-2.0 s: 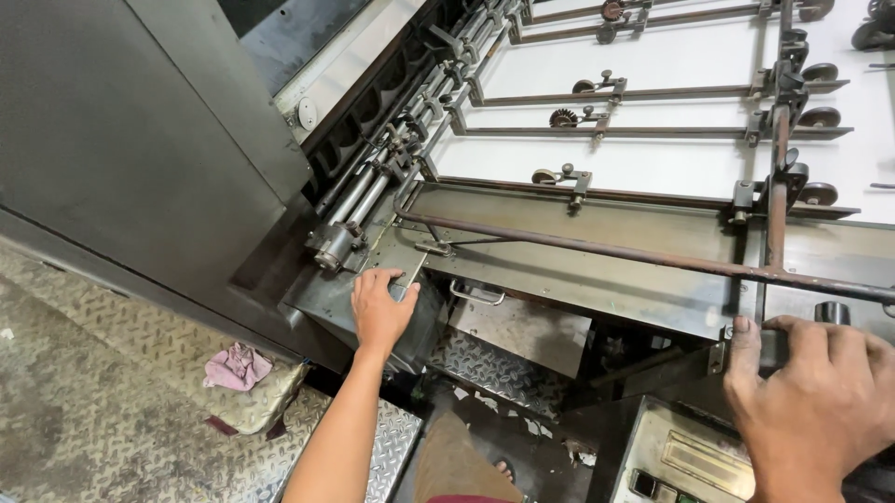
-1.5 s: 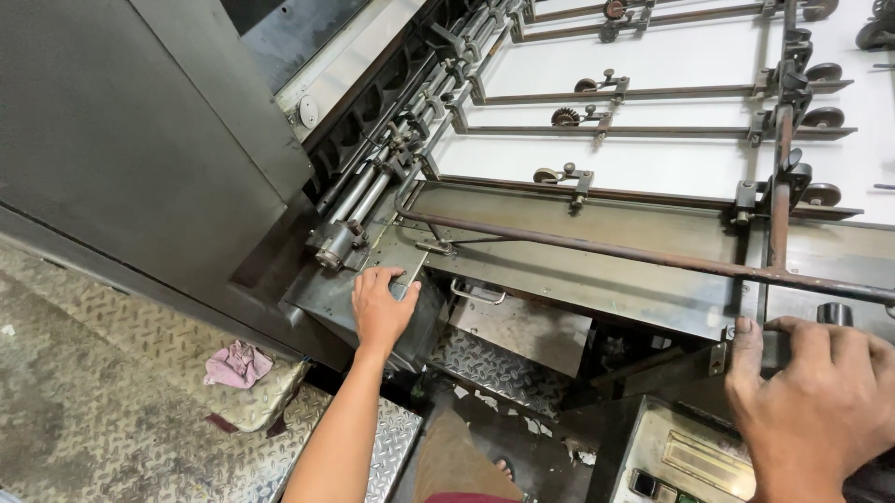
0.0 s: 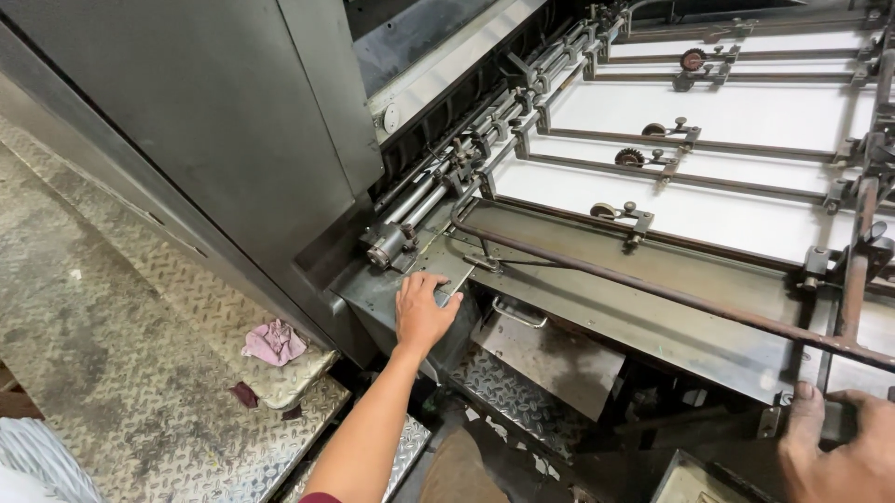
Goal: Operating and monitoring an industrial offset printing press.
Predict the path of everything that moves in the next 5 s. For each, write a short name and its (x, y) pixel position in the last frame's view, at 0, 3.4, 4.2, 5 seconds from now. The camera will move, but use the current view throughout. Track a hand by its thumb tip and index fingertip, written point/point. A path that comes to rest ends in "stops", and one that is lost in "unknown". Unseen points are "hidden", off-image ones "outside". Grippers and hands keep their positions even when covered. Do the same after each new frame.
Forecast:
right hand: (810, 412)/(834, 421) (854, 407)/(893, 416) (846, 406)/(882, 415) (833, 398)/(870, 408)

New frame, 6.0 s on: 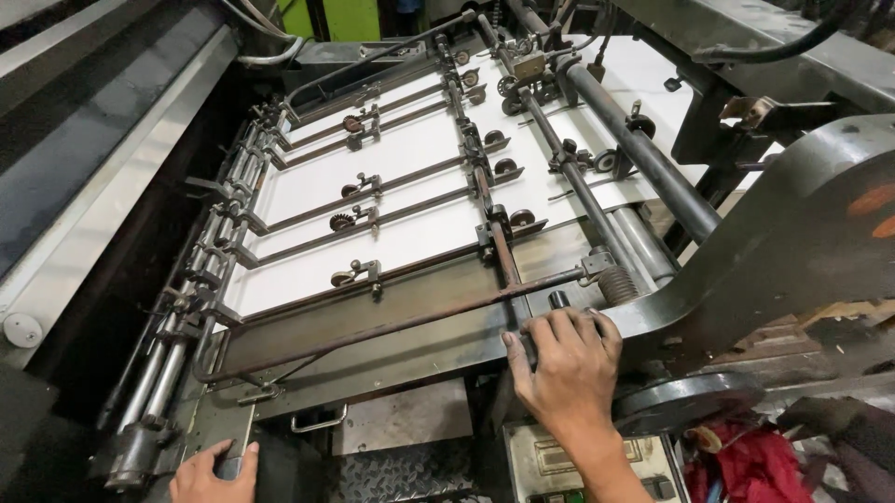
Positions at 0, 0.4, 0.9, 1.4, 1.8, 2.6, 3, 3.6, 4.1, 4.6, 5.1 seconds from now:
right hand: (509, 337)/(529, 331) (508, 336)/(527, 328) (507, 338)/(528, 331) (507, 338)/(526, 330) (510, 343)/(532, 335) (532, 348)/(548, 348) (529, 345)/(549, 348) (535, 354)/(554, 351) (534, 350)/(553, 347) (536, 354)/(551, 347) (511, 340)/(528, 334)

